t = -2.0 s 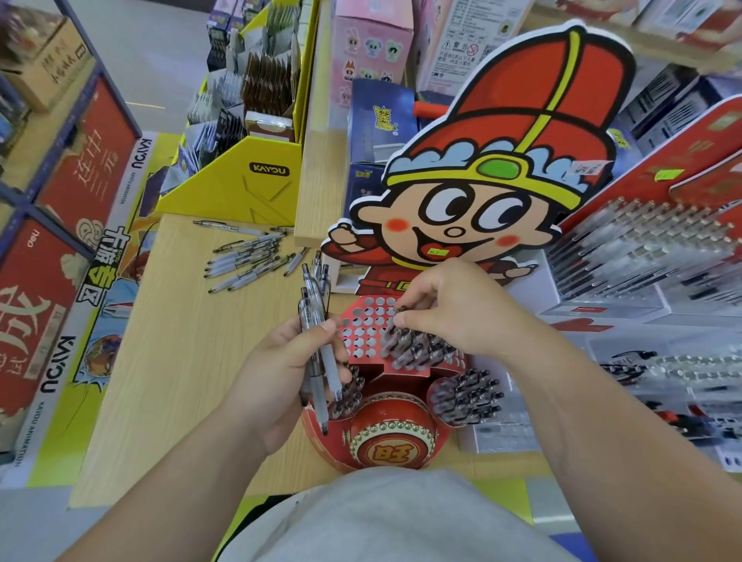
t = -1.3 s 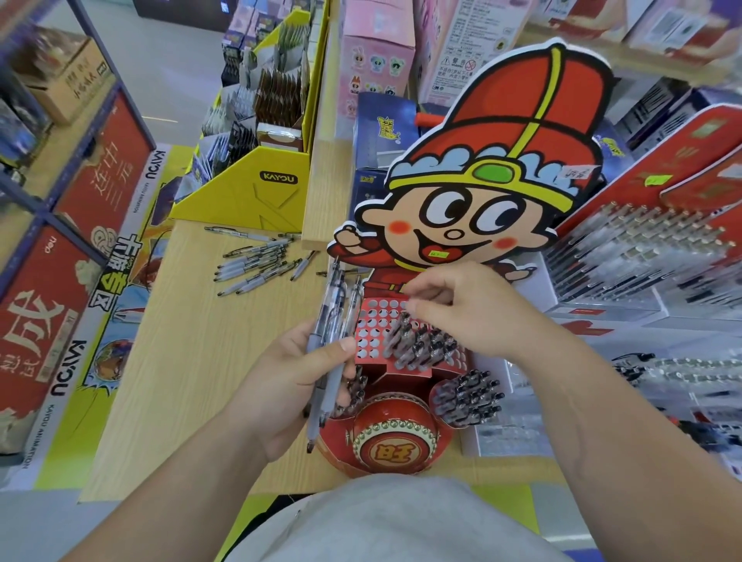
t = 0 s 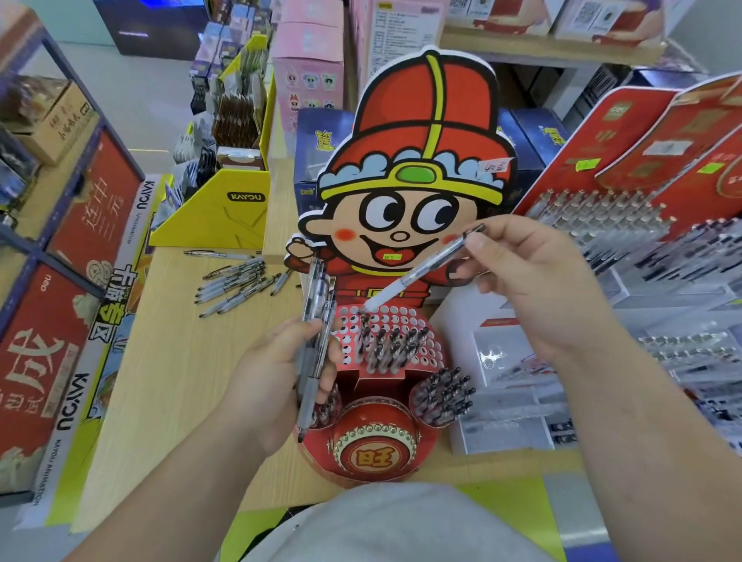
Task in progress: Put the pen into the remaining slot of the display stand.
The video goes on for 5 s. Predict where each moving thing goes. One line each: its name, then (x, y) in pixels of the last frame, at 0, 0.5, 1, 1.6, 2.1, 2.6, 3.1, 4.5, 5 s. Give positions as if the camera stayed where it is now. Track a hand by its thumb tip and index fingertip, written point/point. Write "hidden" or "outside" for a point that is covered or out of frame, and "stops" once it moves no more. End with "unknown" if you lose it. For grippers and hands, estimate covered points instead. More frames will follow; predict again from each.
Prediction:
small bunch of grey pens: (314, 342) (309, 344) (306, 351) (306, 353) (306, 363) (308, 366) (356, 331) (312, 334) (310, 335)
grey gel pen: (420, 270) (387, 319) (375, 329) (373, 332) (370, 334) hidden hidden hidden hidden
grey gel pen: hidden hidden hidden hidden hidden (322, 357) (383, 338) (397, 318) (395, 320)
left hand: (320, 320)/(338, 324) (318, 328)/(331, 332) (315, 334)/(329, 336) (316, 336)/(331, 337) (319, 343)/(327, 349) (324, 345)/(335, 361) (388, 341)/(391, 338) (322, 323)/(343, 336) (319, 321)/(342, 335)
right hand: (469, 243)/(456, 239) (398, 298)/(397, 296) (379, 318)/(379, 314) (376, 321)/(379, 318) (376, 318)/(371, 312) (385, 291)/(374, 275) (383, 322)/(394, 328) (402, 306)/(403, 300) (396, 308)/(398, 302)

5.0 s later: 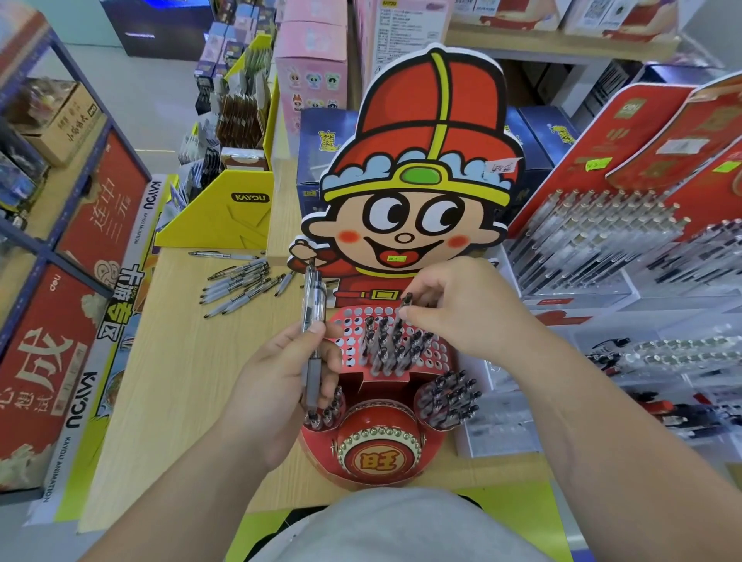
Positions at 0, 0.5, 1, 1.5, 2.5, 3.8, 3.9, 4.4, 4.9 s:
small bunch of grey pens: (313, 338) (311, 340) (320, 349) (373, 322) hidden hidden hidden hidden hidden
grey gel pen: (399, 323) (391, 333) (391, 336) hidden hidden hidden hidden hidden hidden
grey gel pen: hidden hidden hidden (386, 318) (456, 285) (422, 330) (422, 332) (406, 336) (408, 341)
grey gel pen: hidden hidden hidden hidden (373, 289) (337, 327) stops
left hand: (323, 324)/(345, 338) (320, 330)/(342, 343) (326, 345)/(353, 349) (380, 341)/(407, 355) (370, 310)/(390, 329) (331, 331)/(354, 356) stops
right hand: (400, 311)/(403, 304) (390, 323)/(393, 318) (390, 326)/(389, 315) (404, 304)/(390, 303) (493, 259)/(498, 259) (428, 322)/(428, 314) (425, 325)/(425, 317) (400, 322)/(407, 321) (408, 330)/(412, 326)

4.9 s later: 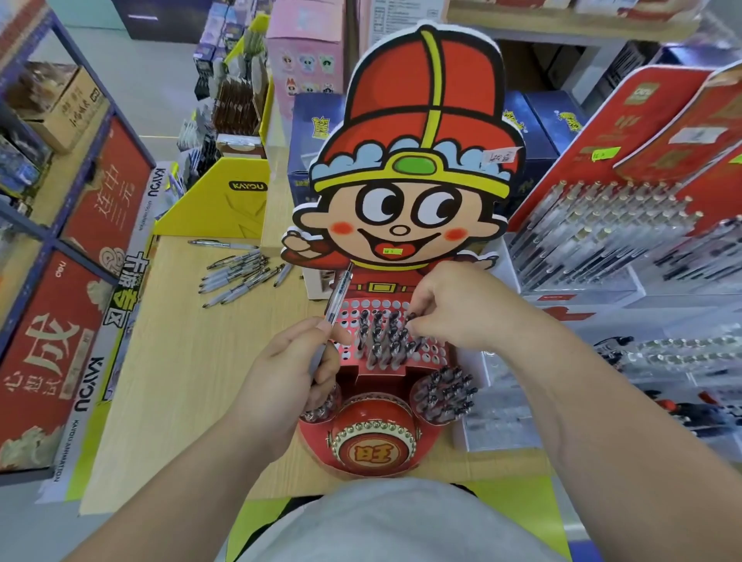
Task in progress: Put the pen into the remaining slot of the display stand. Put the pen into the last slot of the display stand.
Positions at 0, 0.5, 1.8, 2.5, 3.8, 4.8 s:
grey gel pen: (330, 319) (373, 322) (431, 328) (413, 337) hidden hidden
left hand: (323, 326)/(348, 348) (350, 343)/(357, 353) (366, 312)/(380, 312) (367, 314)/(379, 311) (268, 385)/(258, 361) (155, 287)/(163, 260)
right hand: (403, 324)/(408, 321) (421, 296)/(420, 303) (441, 310)/(433, 291) (418, 319)/(408, 303) (395, 416)/(395, 398) (199, 310)/(225, 314)

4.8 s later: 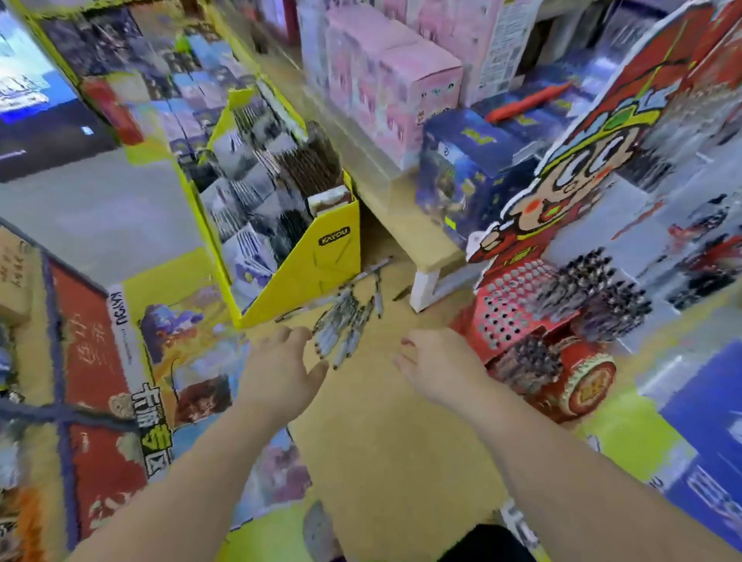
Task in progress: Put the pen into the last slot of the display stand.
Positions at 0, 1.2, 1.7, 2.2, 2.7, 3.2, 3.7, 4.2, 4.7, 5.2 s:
large bunch of grey pens: (345, 319) (338, 328) (338, 374) (351, 417) (360, 417) (360, 401) (367, 403) (376, 405) (370, 398) (336, 414)
few grey pens: hidden hidden hidden hidden (404, 388) (413, 401) (415, 404) (410, 401) (410, 404) (402, 401)
left hand: (326, 359)/(310, 335) (336, 353)/(316, 321) (335, 397)/(322, 364) (342, 445)/(322, 385) (355, 433)/(326, 373) (366, 422)/(333, 391) (374, 426)/(347, 384) (376, 423)/(364, 410) (368, 414)/(358, 407) (351, 420)/(349, 412)
right hand: (395, 351)/(406, 346) (339, 305)/(357, 286) (345, 343)/(362, 326) (381, 387)/(393, 377) (400, 401)/(403, 398) (410, 420)/(402, 413) (415, 412)/(428, 386) (404, 404)/(423, 388) (404, 404)/(422, 389) (389, 400)/(416, 394)

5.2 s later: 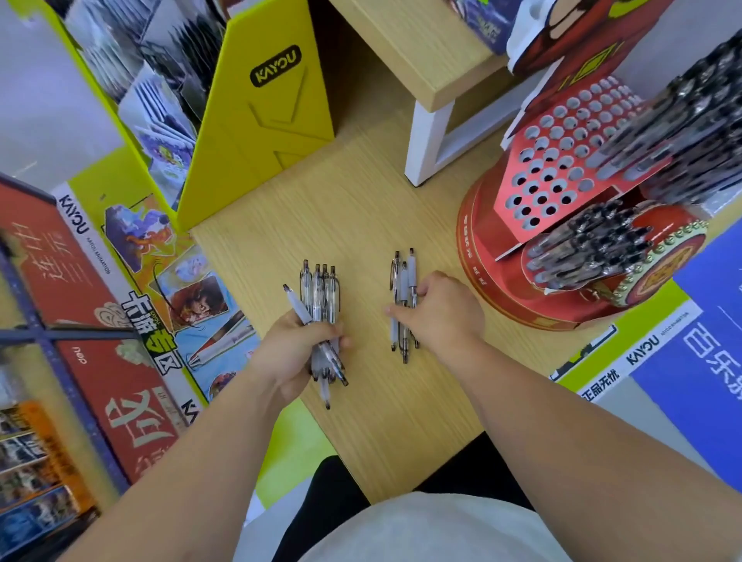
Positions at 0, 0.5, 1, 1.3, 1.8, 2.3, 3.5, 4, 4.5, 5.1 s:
large bunch of grey pens: (321, 327) (301, 341) (317, 342) (331, 378) (564, 513) outside outside outside (631, 185) (617, 205)
few grey pens: (403, 304) (379, 301) (365, 337) (365, 381) hidden hidden hidden hidden hidden hidden
grey gel pen: hidden hidden hidden hidden hidden outside outside outside outside (702, 38)
left hand: (341, 332)/(337, 323) (330, 342)/(318, 330) (340, 337)/(331, 334) (355, 365)/(373, 359) (595, 490)/(574, 437) outside outside/(710, 111) outside (654, 123)/(613, 114) (622, 150)/(610, 132)
right hand: (386, 304)/(420, 294) (381, 314)/(385, 320) (335, 337)/(370, 345) (341, 389)/(370, 416) (601, 508)/outside outside outside outside outside (716, 5)/outside

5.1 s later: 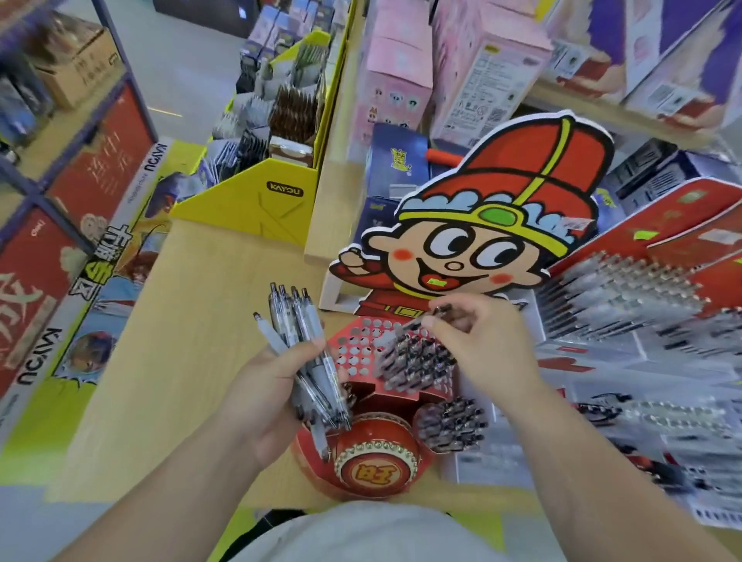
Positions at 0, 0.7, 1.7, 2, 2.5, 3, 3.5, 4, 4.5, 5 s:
large bunch of grey pens: (307, 362) (313, 360) (315, 359) (325, 363) (357, 383) (329, 368) (307, 354) (306, 349) (338, 358) (327, 362)
grey gel pen: (415, 327) (401, 337) (394, 344) hidden hidden hidden hidden hidden hidden hidden
grey gel pen: hidden hidden hidden hidden (378, 386) (408, 325) (391, 337) (368, 375) (417, 380) (466, 300)
left hand: (327, 336)/(335, 327) (336, 338)/(342, 327) (341, 336)/(347, 324) (363, 350)/(359, 351) (394, 377)/(397, 353) (365, 367)/(368, 359) (338, 334)/(339, 317) (343, 337)/(344, 330) (378, 350)/(369, 327) (366, 354)/(349, 338)
right hand: (423, 317)/(428, 303) (406, 319)/(405, 313) (395, 324)/(393, 328) (399, 315)/(395, 309) (374, 337)/(385, 332) (438, 292)/(435, 296) (433, 347)/(444, 337) (373, 387)/(373, 373) (399, 345)/(399, 329) (474, 288)/(476, 278)

